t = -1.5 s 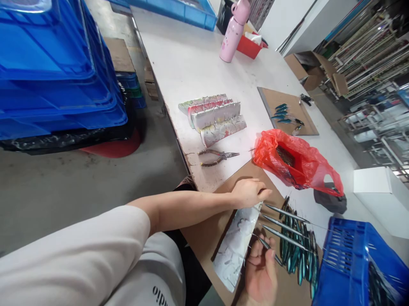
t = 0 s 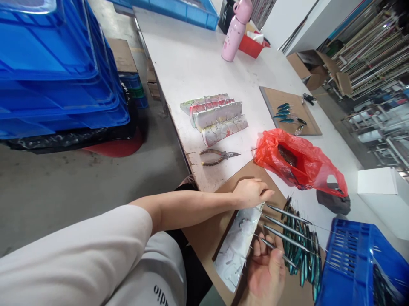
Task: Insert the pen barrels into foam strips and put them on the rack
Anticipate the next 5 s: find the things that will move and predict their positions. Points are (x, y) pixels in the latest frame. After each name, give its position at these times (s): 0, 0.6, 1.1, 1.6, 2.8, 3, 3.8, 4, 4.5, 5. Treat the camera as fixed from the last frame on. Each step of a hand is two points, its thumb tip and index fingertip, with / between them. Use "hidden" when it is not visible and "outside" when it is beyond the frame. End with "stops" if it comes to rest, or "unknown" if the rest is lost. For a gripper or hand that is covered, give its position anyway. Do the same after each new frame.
right hand: (277, 249)/(277, 240) (275, 244)/(270, 236) (274, 247)/(269, 239) (273, 247)/(269, 238) (274, 247)/(270, 238) (275, 247)/(272, 238) (272, 242)/(270, 237) (272, 241)/(270, 237) (281, 251)/(290, 247) unknown

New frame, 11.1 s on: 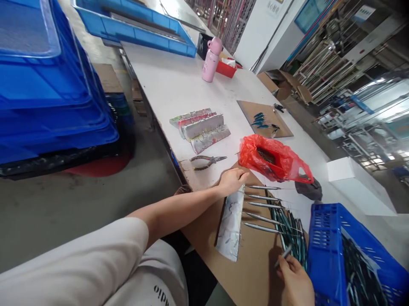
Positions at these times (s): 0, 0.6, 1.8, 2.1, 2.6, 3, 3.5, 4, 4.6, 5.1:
teal and silver pen barrel: (283, 257) (264, 250) (263, 247) (263, 248) (263, 247) (263, 247) (259, 241) stops
right hand: (278, 253)/(280, 256) (259, 248)/(261, 243) (259, 247)/(260, 245) (259, 249)/(260, 245) (258, 247)/(259, 244) (258, 248)/(259, 245) (256, 242)/(256, 241) stops

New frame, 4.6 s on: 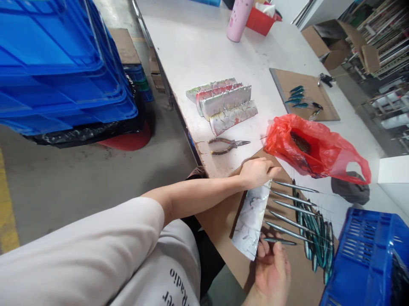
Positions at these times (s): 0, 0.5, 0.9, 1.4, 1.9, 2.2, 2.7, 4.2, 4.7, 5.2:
teal and silver pen barrel: (279, 241) (280, 242) (281, 243) (281, 244) (284, 245) (282, 252) (290, 258) (278, 243) stops
right hand: (278, 243)/(275, 239) (278, 243)/(275, 237) (277, 245)/(277, 238) (278, 245)/(278, 239) (279, 245)/(278, 242) (280, 250)/(277, 243) (284, 253)/(282, 245) (276, 244)/(272, 239) stops

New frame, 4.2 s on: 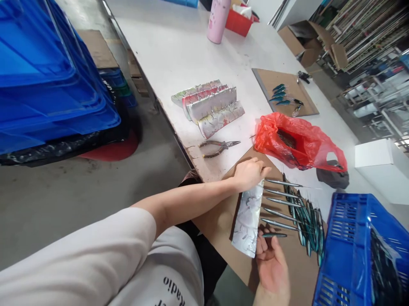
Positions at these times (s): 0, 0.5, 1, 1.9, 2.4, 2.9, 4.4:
silver foil-covered foam strip: (248, 218) (248, 218) (248, 218) (248, 219) (245, 214) (243, 209) (247, 213)
teal and silver pen barrel: (274, 235) (274, 236) (274, 236) (281, 243) (282, 242) (284, 237) (284, 237)
teal and silver pen barrel: hidden hidden hidden hidden hidden (307, 233) (283, 248)
left hand: (270, 169)/(263, 171) (270, 169)/(263, 171) (270, 169)/(263, 171) (270, 169)/(262, 170) (267, 164)/(262, 170) (262, 157)/(260, 165) (266, 160)/(260, 166)
right hand: (273, 237)/(269, 232) (272, 236)/(269, 233) (271, 236)/(269, 235) (274, 243)/(276, 238) (276, 242)/(272, 230) (304, 239)/(309, 234) (279, 247)/(281, 241)

